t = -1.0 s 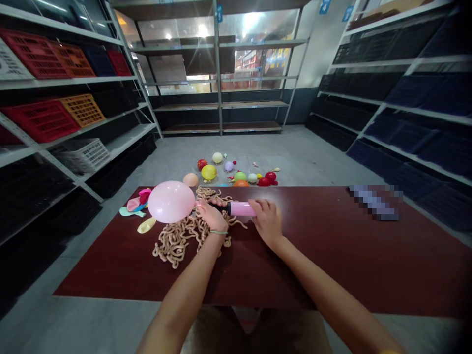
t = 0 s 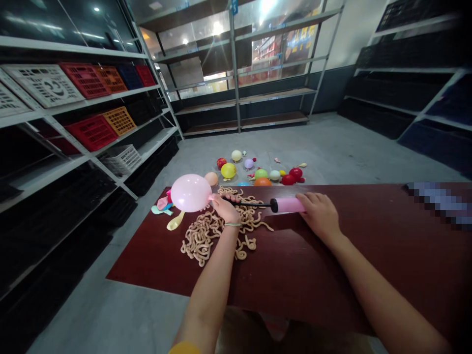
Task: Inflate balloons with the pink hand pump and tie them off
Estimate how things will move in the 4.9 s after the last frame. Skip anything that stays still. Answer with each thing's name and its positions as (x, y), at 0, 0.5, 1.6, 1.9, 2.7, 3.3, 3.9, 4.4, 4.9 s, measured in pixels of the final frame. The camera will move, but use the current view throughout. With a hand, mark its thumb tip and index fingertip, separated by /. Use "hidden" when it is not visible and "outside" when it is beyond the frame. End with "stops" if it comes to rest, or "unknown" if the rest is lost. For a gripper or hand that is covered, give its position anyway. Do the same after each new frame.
pink balloon: hidden (189, 192) (193, 192) (204, 183) (181, 190) (183, 186) (175, 206) (176, 202) (189, 182)
pink hand pump: (282, 206) (266, 210) (267, 211) (265, 209) (273, 206) (262, 209) (268, 209) (277, 207) (266, 211)
right hand: (301, 209)/(295, 197) (284, 216)/(279, 204) (286, 218)/(282, 205) (283, 218)/(277, 204) (291, 213)/(286, 200) (278, 219)/(274, 205) (289, 217)/(283, 203) (295, 212)/(290, 200) (282, 218)/(276, 204)

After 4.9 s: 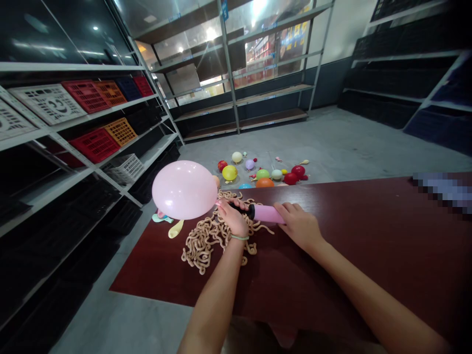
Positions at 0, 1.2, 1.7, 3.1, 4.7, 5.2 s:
pink balloon: (184, 190) (178, 208) (174, 212) hidden hidden (168, 203)
pink hand pump: (265, 213) (266, 211) (277, 207) (273, 209) (268, 213) (276, 208)
left hand: (220, 197)/(231, 203) (213, 199)/(220, 203) (210, 198)/(217, 202) unknown
right hand: (282, 220)/(275, 206) (288, 215)/(279, 202) (299, 210)/(289, 198) (296, 214)/(286, 200) (287, 219)/(280, 207) (296, 213)/(290, 200)

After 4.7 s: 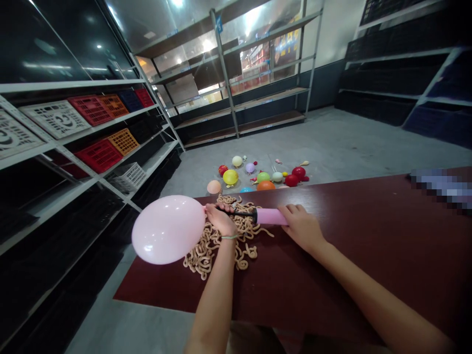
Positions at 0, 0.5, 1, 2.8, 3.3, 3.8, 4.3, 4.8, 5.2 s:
pink balloon: hidden (168, 209) (191, 193) hidden (182, 202) (143, 209) (203, 176) (203, 171) (203, 171)
pink hand pump: (267, 216) (274, 211) (269, 213) (264, 216) (258, 213) (263, 212) (258, 219) stops
right hand: (286, 221)/(278, 209) (295, 215)/(287, 203) (288, 219)/(279, 206) (285, 220)/(277, 209) (280, 221)/(266, 207) (280, 220)/(268, 206) (277, 225)/(264, 214) stops

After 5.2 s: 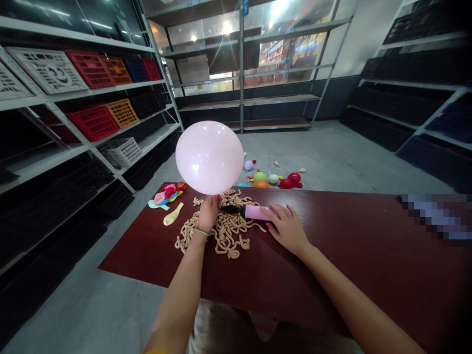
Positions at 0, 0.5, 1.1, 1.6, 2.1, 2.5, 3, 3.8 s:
pink balloon: (209, 157) (227, 164) (247, 166) (259, 159) (261, 162) (257, 179) (261, 176) (256, 177)
beige string piece: (257, 225) (257, 225) (257, 225) (257, 225) (257, 225) (254, 224) (261, 220) (271, 195)
left hand: (216, 194)/(221, 201) (226, 198)/(229, 205) (236, 203)/(239, 209) (230, 194)/(233, 206) (237, 198)/(238, 203) stops
right hand: (271, 222)/(262, 209) (267, 220)/(266, 201) (234, 195)/(219, 194) (247, 186)/(229, 186) (249, 194)/(227, 190) (260, 228)/(258, 225) (274, 227)/(269, 224) (297, 172)/(293, 172)

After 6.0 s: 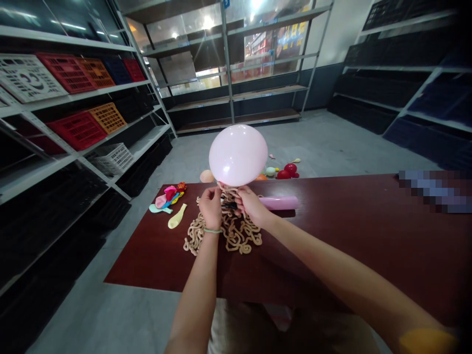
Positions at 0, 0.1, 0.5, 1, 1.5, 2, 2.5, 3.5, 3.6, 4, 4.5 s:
pink balloon: (238, 155) (239, 158) (239, 166) (242, 166) (249, 170) (286, 176) (294, 184) (238, 169) (234, 169) (244, 166) (242, 168)
beige string piece: (231, 191) (232, 188) (238, 183) (243, 180) (242, 181) (240, 193) (235, 193) (236, 188) (236, 189) (234, 189) (232, 192)
left hand: (219, 187)/(220, 189) (220, 186)/(221, 190) (225, 187)/(226, 189) (239, 194)/(242, 187) (242, 192)/(244, 197) (244, 197)/(246, 206) (248, 199)/(247, 209) (235, 187)/(239, 199) (235, 187)/(238, 196) (238, 190)/(238, 193) (240, 192)/(239, 194)

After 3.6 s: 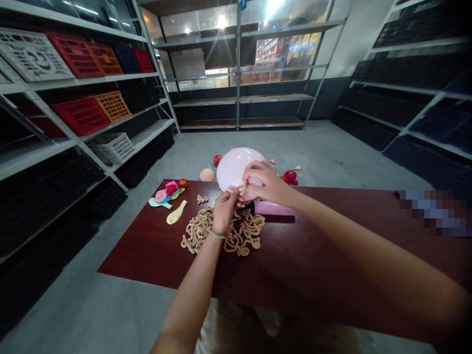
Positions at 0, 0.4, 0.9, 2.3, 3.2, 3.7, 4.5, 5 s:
pink balloon: (240, 171) (251, 169) (248, 170) (242, 172) (257, 171) (252, 171) (254, 171) (260, 171)
beige string piece: (241, 191) (239, 191) (236, 194) (238, 199) (253, 204) stops
left hand: (239, 189)/(241, 198) (242, 192)/(242, 195) (245, 194)/(242, 196) (244, 201)/(241, 200) (252, 203)/(249, 207) (253, 203)/(251, 206) (251, 199)/(249, 204) (250, 199)/(248, 206)
right hand: (247, 185)/(245, 187) (255, 185)/(248, 187) (245, 190)/(242, 192) (250, 197)/(247, 197) (263, 203)/(263, 205) (262, 203)/(262, 205) (262, 204)/(259, 197) (268, 201)/(264, 202)

